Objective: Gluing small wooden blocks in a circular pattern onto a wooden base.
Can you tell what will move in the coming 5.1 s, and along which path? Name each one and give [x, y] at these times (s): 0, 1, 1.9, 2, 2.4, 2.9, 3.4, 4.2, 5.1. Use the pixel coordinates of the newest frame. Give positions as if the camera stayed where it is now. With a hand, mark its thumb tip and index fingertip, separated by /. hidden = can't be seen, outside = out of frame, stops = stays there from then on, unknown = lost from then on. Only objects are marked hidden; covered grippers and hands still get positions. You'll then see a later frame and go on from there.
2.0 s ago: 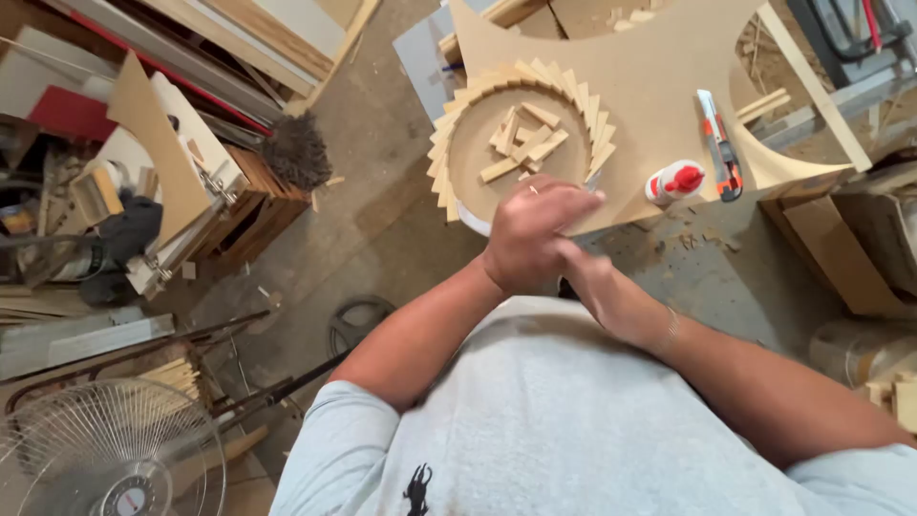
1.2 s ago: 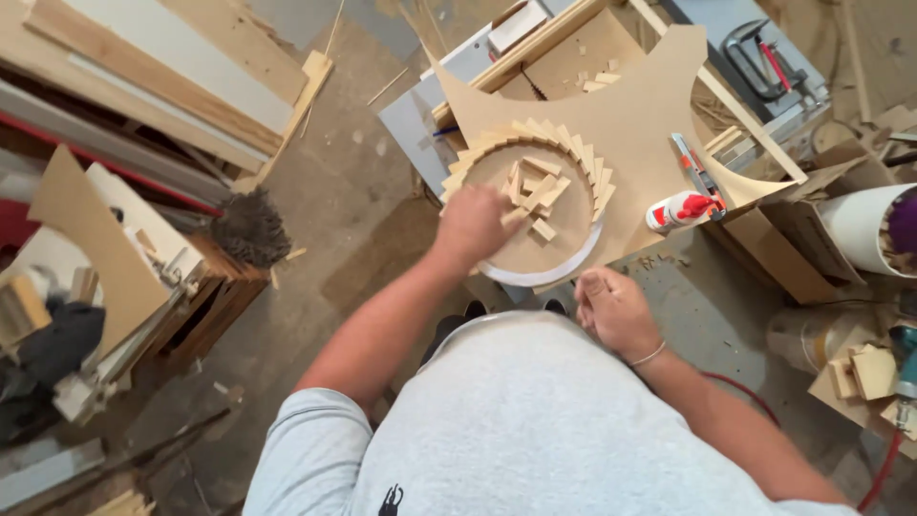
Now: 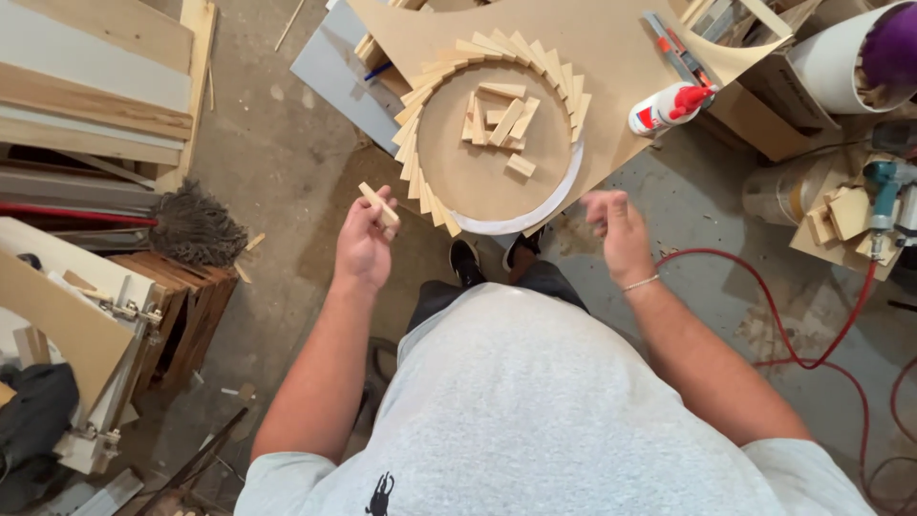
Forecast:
small pale wooden block: [378, 204] [425, 239] [530, 245] [535, 247] [527, 223] [516, 221] stops
left hand: [380, 208]/[375, 204] [427, 245]/[425, 234] [522, 244]/[528, 229] [519, 241]/[526, 225] [464, 222]/[467, 230] [497, 214]/[489, 211] [509, 217]/[498, 220] [512, 212]/[499, 220] [508, 208]/[497, 217]
right hand: [625, 190]/[590, 220] [594, 185]/[592, 187] [547, 247]/[537, 251] [550, 249]/[543, 253] [543, 223]/[539, 230] [535, 225]/[533, 231] stops

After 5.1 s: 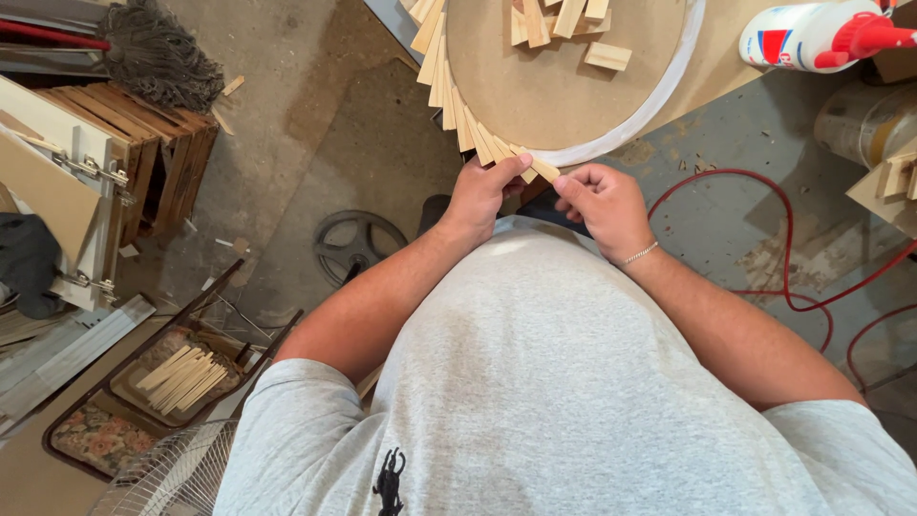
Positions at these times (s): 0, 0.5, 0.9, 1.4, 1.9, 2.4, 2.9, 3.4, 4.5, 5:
small pale wooden block: [537, 165] [527, 157] [526, 153] [524, 151] [524, 152] [524, 153] [522, 154] [529, 160] stops
left hand: [534, 153]/[519, 155] [525, 158]/[514, 152] [527, 152]/[511, 150] [526, 149]/[513, 150] [525, 147]/[513, 150] [507, 134]/[510, 145] [494, 127]/[509, 148] [476, 131]/[492, 144] [513, 147]/[505, 149] [517, 148]/[508, 146]
right hand: [556, 178]/[562, 188] [536, 165]/[534, 165] [536, 163]/[534, 163] [536, 160]/[532, 161] [537, 160]/[532, 162] [533, 163]/[531, 162] [530, 163]/[529, 160] [551, 139]/[568, 148] [525, 147]/[539, 140] [525, 149]/[536, 144]

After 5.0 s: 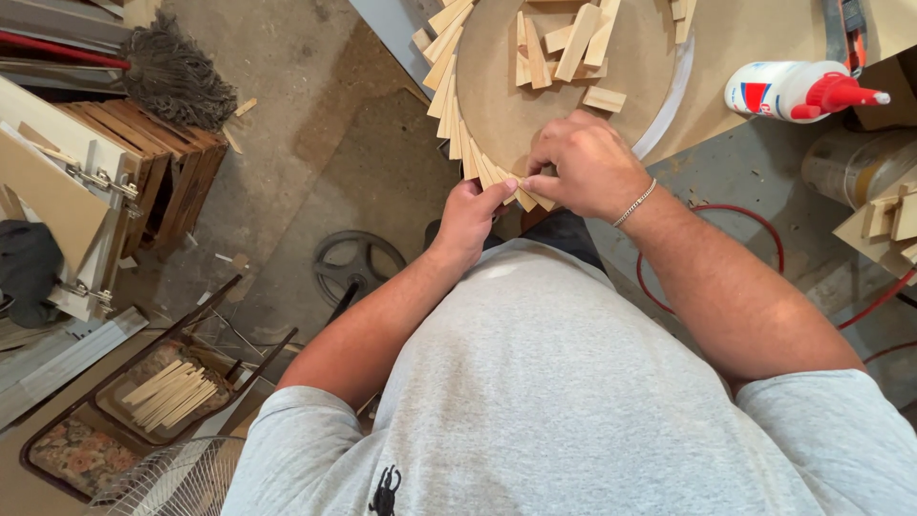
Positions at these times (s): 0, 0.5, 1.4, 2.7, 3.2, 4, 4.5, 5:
left hand: [520, 182]/[511, 180] [517, 186]/[510, 184] [517, 183]/[522, 176] [518, 181]/[521, 176] [516, 189]/[517, 181] [517, 197]/[517, 181] [434, 207]/[442, 205] [501, 244]/[499, 223]
right hand: [528, 183]/[538, 179] [527, 179]/[537, 178] [522, 186]/[530, 177] [523, 185]/[535, 178] [526, 186]/[534, 178] [537, 172]/[548, 169] [668, 148]/[687, 210] [555, 261]/[555, 248]

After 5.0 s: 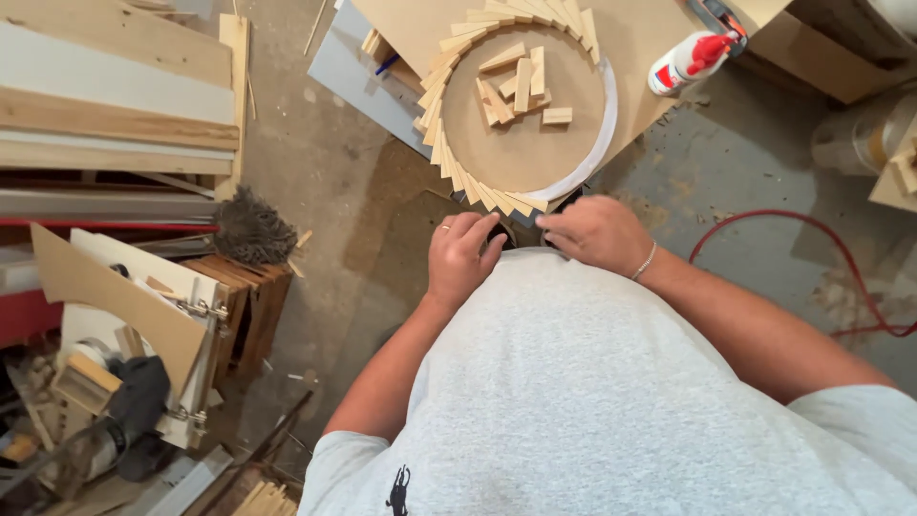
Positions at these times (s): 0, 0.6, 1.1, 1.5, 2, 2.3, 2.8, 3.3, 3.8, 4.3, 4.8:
left hand: [504, 234]/[498, 217] [526, 234]/[516, 202] [525, 233]/[516, 201] [524, 234]/[516, 203] [524, 236]/[517, 204] [503, 234]/[496, 235] [513, 206]/[510, 206] [508, 202]/[508, 200] [512, 194]/[512, 199] [506, 194]/[508, 190] [511, 200]/[510, 201]
right hand: [550, 233]/[546, 222] [527, 210]/[532, 177] [529, 207]/[531, 178] [529, 208]/[532, 181] [530, 209]/[533, 183] [520, 209]/[527, 182] [524, 217]/[524, 190] [522, 192]/[521, 192] [518, 192]/[521, 192] [522, 193]/[526, 191] [520, 194]/[518, 190]

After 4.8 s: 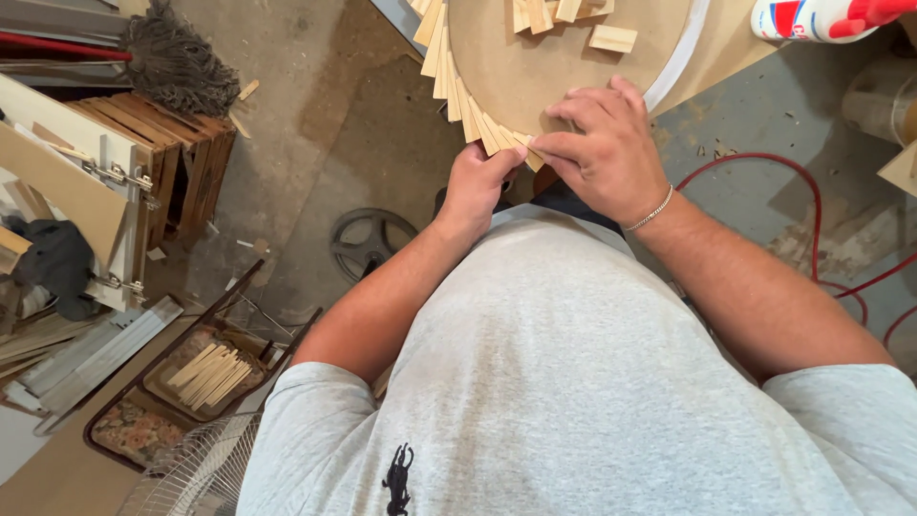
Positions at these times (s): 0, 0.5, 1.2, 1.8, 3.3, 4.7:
small pale wooden block: [539, 14] [539, 14] [539, 14] [539, 14] [539, 14] [563, 62]
left hand: [522, 150]/[520, 150] [523, 148]/[525, 141] [521, 148]/[519, 149] [521, 150]/[522, 148] [527, 156]/[529, 146] [432, 155]/[449, 166]
right hand: [537, 151]/[537, 144] [538, 150]/[532, 146] [538, 149]/[532, 145] [537, 148]/[534, 145] [535, 151]/[534, 147] [588, 75]/[595, 72]

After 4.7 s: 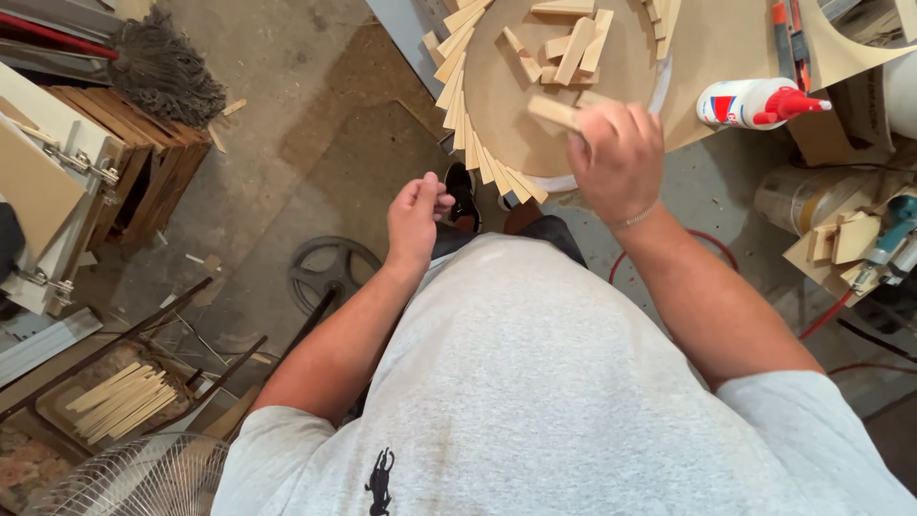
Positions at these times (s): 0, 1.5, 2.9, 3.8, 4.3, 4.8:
small pale wooden block: [556, 113] [556, 201] [558, 191] stops
left hand: [432, 176]/[445, 190] [545, 199]/[533, 183] [547, 169]/[552, 167] [537, 216]/[549, 186] stops
right hand: [577, 125]/[583, 123] [583, 208]/[580, 210] [578, 205]/[576, 210] [574, 200]/[573, 206] stops

